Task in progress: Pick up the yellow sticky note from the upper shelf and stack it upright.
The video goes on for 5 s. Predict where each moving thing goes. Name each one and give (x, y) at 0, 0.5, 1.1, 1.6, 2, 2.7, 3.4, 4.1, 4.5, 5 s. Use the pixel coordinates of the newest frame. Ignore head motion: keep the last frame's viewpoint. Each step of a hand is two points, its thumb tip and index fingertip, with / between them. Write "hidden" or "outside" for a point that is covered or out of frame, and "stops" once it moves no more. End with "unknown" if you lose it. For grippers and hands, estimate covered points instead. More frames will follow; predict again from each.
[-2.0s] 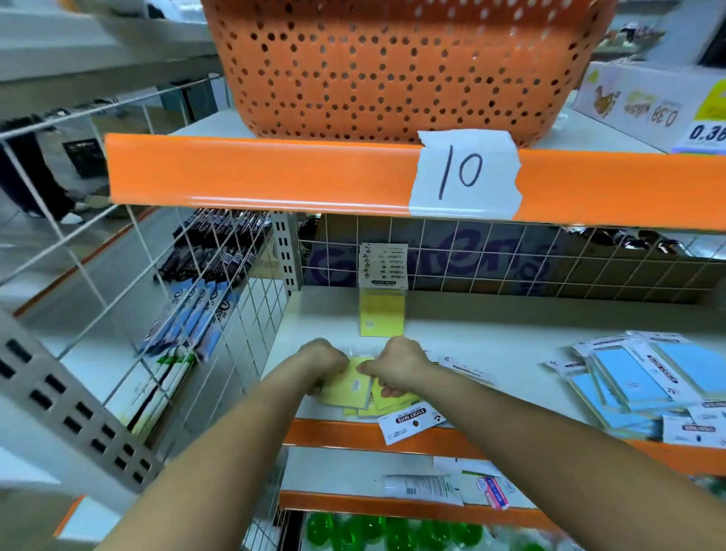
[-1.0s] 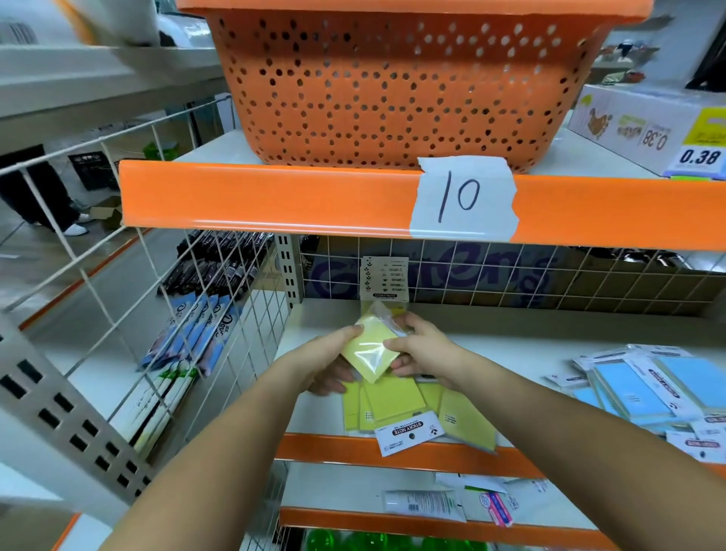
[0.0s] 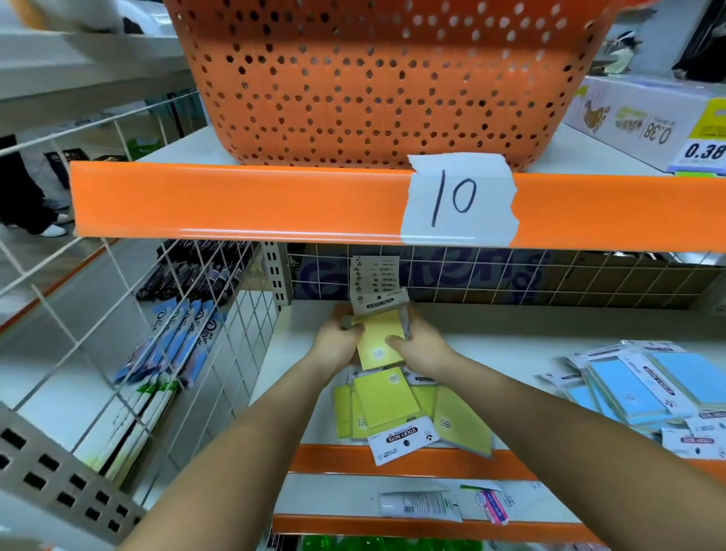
yellow sticky note pack: (379, 334) (376, 311) (373, 312) (373, 316) (372, 315) (378, 328) (378, 328) (378, 328) hidden hidden
yellow sticky note pack: (388, 404) (388, 404) (388, 404) (388, 404) (388, 404) (388, 404) (384, 407) (371, 346) (374, 331) (375, 328)
left hand: (359, 325)/(358, 315) (367, 338)/(359, 320) (362, 343)/(342, 314) (358, 342)/(348, 321) (363, 339)/(343, 316) (348, 342)/(342, 325) (367, 390)/(353, 385) (348, 356)/(344, 349) (367, 355)/(368, 353) (364, 339)/(356, 331)
right hand: (389, 334)/(399, 301) (391, 331)/(386, 332) (370, 339)/(408, 310) (386, 349)/(412, 313) (372, 343)/(405, 310) (405, 337)/(405, 327) (390, 394)/(405, 387) (408, 320)/(437, 326) (381, 342)/(397, 336) (389, 335)/(391, 297)

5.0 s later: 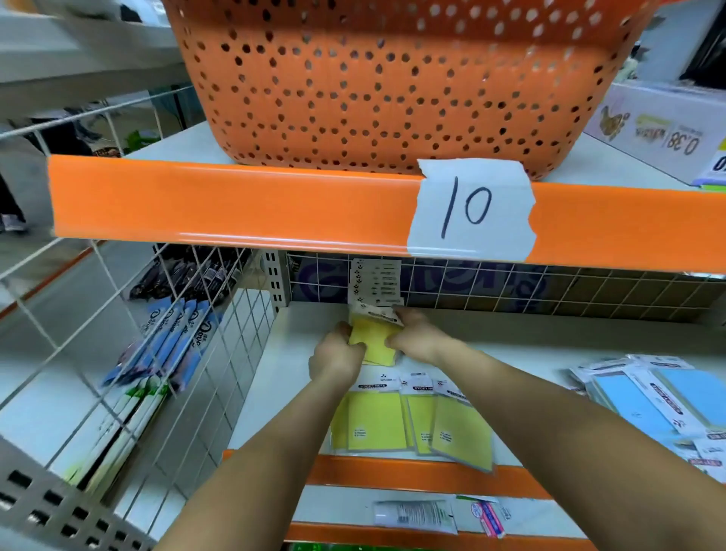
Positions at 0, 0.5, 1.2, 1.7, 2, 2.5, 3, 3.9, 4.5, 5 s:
yellow sticky note pack: (377, 417) (377, 417) (377, 417) (377, 417) (377, 417) (387, 440) (383, 428) (373, 349) stops
left hand: (363, 344)/(355, 336) (365, 351)/(346, 354) (360, 355)/(346, 353) (353, 360)/(341, 345) (346, 379)/(336, 372) (367, 415)/(355, 408) (358, 400)/(355, 404) (358, 351)/(344, 340) (359, 366)/(353, 356) (353, 362)/(332, 348)
right hand: (389, 342)/(392, 302) (387, 357)/(408, 343) (387, 355)/(405, 369) (390, 367)/(402, 357) (403, 379)/(414, 378) (392, 412)/(408, 414) (378, 408)/(395, 400) (387, 352)/(397, 337) (386, 365)/(395, 362) (400, 361)/(406, 349)

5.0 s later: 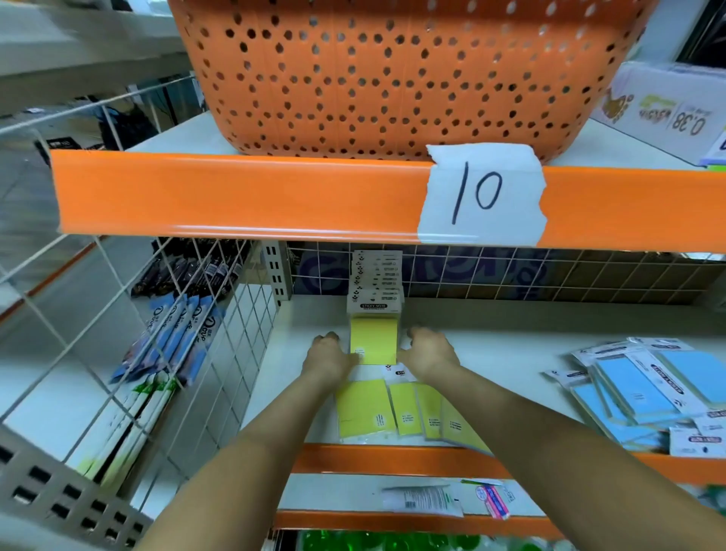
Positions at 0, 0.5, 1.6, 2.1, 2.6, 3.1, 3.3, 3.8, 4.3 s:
yellow sticky note pack: (365, 408) (368, 419) (375, 368) (372, 355) (372, 383) (376, 368) (375, 361) (376, 343) (374, 339)
left hand: (357, 354)/(336, 340) (355, 400)/(340, 396) (350, 374)/(359, 357) (356, 351)/(362, 344) (376, 366)/(359, 358) (365, 367)/(360, 372) (355, 356)/(357, 353) (359, 336)/(345, 330) (361, 349)/(347, 356)
right hand: (404, 351)/(409, 339) (384, 396)/(389, 399) (386, 375)/(404, 378) (382, 350)/(399, 340) (378, 369)/(371, 351) (388, 375)/(372, 335) (385, 354)/(379, 331) (395, 354)/(397, 337) (385, 353)/(401, 347)

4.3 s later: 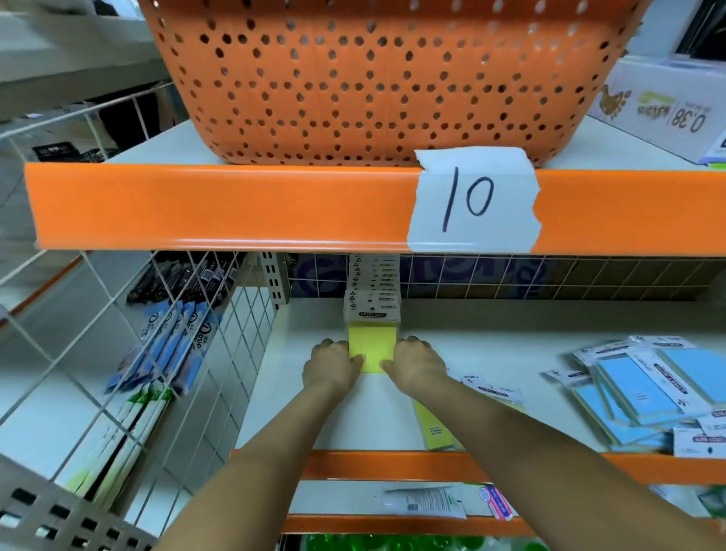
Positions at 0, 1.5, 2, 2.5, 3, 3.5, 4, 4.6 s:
yellow sticky note pack: (434, 427) (429, 403) (372, 365) (373, 352) stops
yellow sticky note pack: (497, 395) (497, 395) (497, 395) (497, 395) (497, 395) (527, 441) (528, 441) (430, 380)
left hand: (359, 352)/(345, 359) (405, 390)/(397, 379) (349, 358)/(348, 345) (352, 367)/(343, 351) (356, 362)/(336, 350) (477, 396)/(461, 405) (493, 415)/(478, 418) (412, 368)/(394, 354)
right hand: (383, 356)/(400, 349) (446, 399)/(449, 385) (389, 368)/(398, 369) (393, 365)/(403, 354) (388, 365)/(401, 357) (493, 385)/(522, 387) (496, 411)/(525, 396) (428, 371)/(451, 341)

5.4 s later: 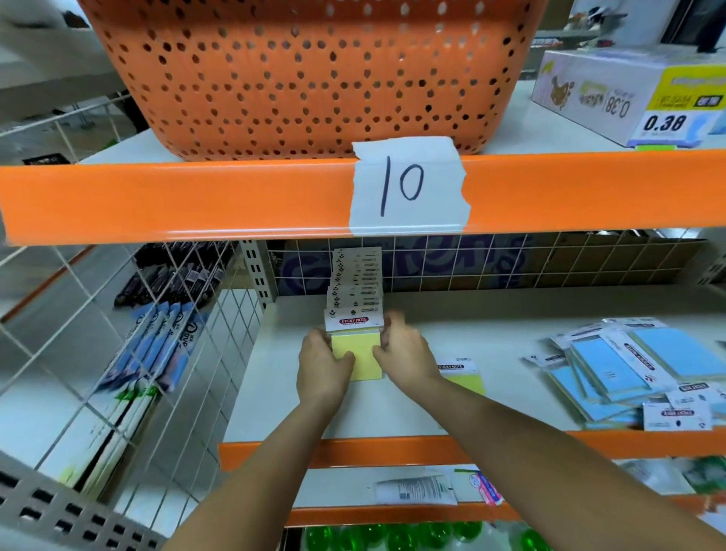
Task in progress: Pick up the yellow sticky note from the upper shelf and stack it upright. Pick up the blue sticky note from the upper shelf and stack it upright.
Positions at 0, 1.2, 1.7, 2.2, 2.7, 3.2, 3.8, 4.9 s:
yellow sticky note pack: (463, 381) (462, 398) (434, 363) (359, 357) (356, 354) (365, 355) (355, 355) (355, 355)
left hand: (347, 354)/(333, 343) (439, 394)/(426, 397) (426, 372)/(411, 348) (349, 360)/(337, 348) (340, 361)/(329, 349) (351, 333)/(333, 319) (496, 336)/(496, 338) (637, 361)/(579, 340)
right hand: (383, 346)/(386, 328) (455, 370)/(479, 379) (435, 368)/(451, 350) (379, 365)/(385, 351) (376, 359)/(386, 341) (393, 345)/(404, 332) (505, 331)/(502, 328) (654, 355)/(683, 330)

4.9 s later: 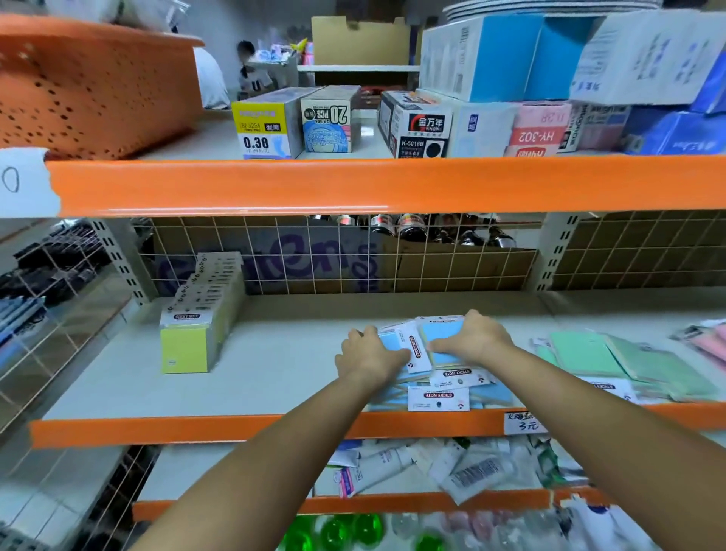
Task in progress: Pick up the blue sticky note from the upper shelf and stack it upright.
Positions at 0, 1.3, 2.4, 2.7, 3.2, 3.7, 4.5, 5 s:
blue sticky note pack: (403, 348) (366, 270) (351, 269) stops
blue sticky note pack: (442, 339) (442, 339) (442, 339) (442, 339) (455, 351) (454, 340) (378, 288) (376, 285)
left hand: (408, 347)/(377, 332) (374, 290)/(369, 280) (369, 298)/(368, 293) (362, 305)/(359, 311) (405, 344)/(377, 351) (408, 344)/(366, 336) (370, 300)/(371, 298) (362, 308)/(365, 317)
right hand: (426, 343)/(467, 323) (397, 289)/(400, 272) (388, 299)/(395, 289) (403, 301)/(410, 308) (423, 328)/(464, 321) (443, 350)/(468, 332) (391, 291)/(393, 271) (384, 302)/(386, 303)

